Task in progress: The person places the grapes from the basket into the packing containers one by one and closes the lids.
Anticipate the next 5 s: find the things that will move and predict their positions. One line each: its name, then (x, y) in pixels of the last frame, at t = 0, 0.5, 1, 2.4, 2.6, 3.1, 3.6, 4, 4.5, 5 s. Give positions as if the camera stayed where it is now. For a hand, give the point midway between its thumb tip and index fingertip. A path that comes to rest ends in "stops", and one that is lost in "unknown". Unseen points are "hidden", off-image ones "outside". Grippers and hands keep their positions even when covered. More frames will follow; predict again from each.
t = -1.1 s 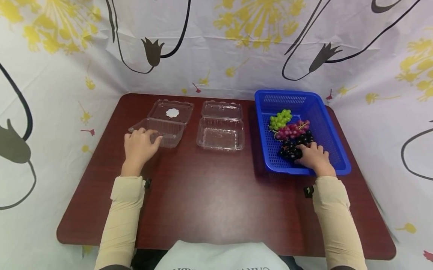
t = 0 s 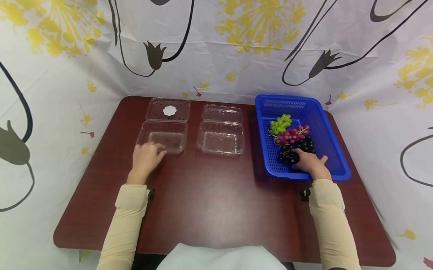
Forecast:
bunch of black grapes: (290, 154) (288, 154) (287, 153) (295, 145) (296, 141) (284, 123) (248, 106) (214, 102) (182, 109) (163, 117)
right hand: (297, 157) (297, 158) (297, 156) (307, 145) (310, 141) (300, 124) (266, 111) (234, 105) (197, 112) (177, 119)

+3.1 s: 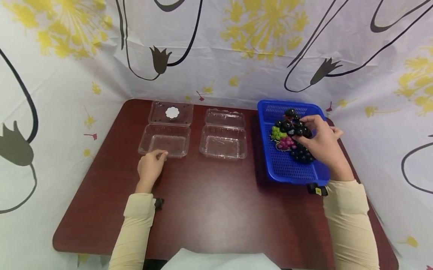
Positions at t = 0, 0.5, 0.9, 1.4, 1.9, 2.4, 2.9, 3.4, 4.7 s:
bunch of black grapes: (293, 125) (260, 112) (229, 106) (193, 112) (173, 120) (163, 131) (161, 137) (163, 144) (165, 144)
right hand: (303, 129) (270, 115) (238, 109) (201, 115) (181, 122) (172, 131) (169, 138) (171, 143) (172, 143)

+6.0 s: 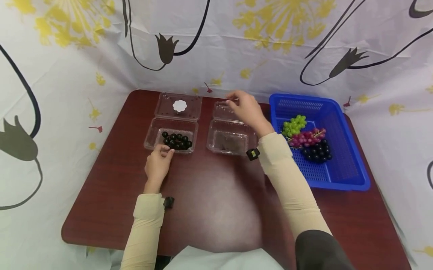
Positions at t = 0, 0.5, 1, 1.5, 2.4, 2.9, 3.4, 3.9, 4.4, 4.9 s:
bunch of red grapes: (307, 138) (307, 138) (307, 138) (299, 138) (297, 139) (296, 139) (296, 139) (298, 136) (298, 130) (295, 123)
right hand: (230, 99) (281, 100) (305, 123) (306, 137) (304, 137) (303, 137) (302, 138) (306, 136) (308, 129) (307, 123)

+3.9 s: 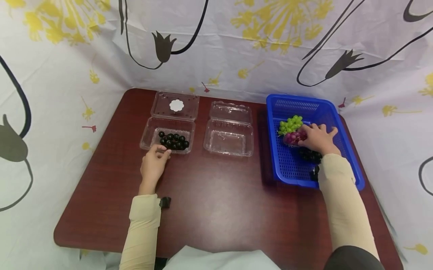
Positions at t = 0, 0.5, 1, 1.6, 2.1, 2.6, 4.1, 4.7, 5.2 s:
bunch of red grapes: (296, 137) (297, 130) (295, 123) (287, 111) (272, 97) (241, 99) (176, 118) (169, 122) (168, 126)
right hand: (303, 136) (305, 130) (304, 123) (298, 109) (279, 95) (250, 97) (185, 118) (177, 123) (175, 125)

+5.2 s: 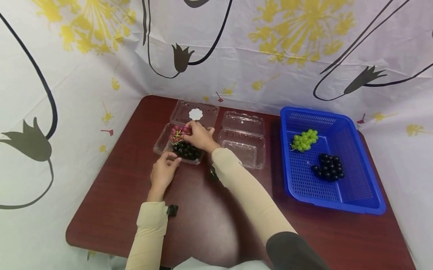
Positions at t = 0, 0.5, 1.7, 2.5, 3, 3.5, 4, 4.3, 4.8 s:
right hand: (188, 132) (190, 129) (193, 139) (199, 135) (214, 127) (217, 127) (216, 129) (216, 128) (215, 125)

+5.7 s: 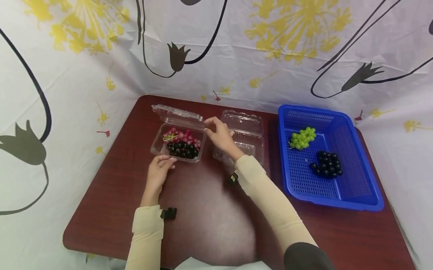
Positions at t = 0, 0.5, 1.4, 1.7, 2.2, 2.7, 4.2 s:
right hand: (208, 126) (204, 131) (202, 152) (202, 156) stops

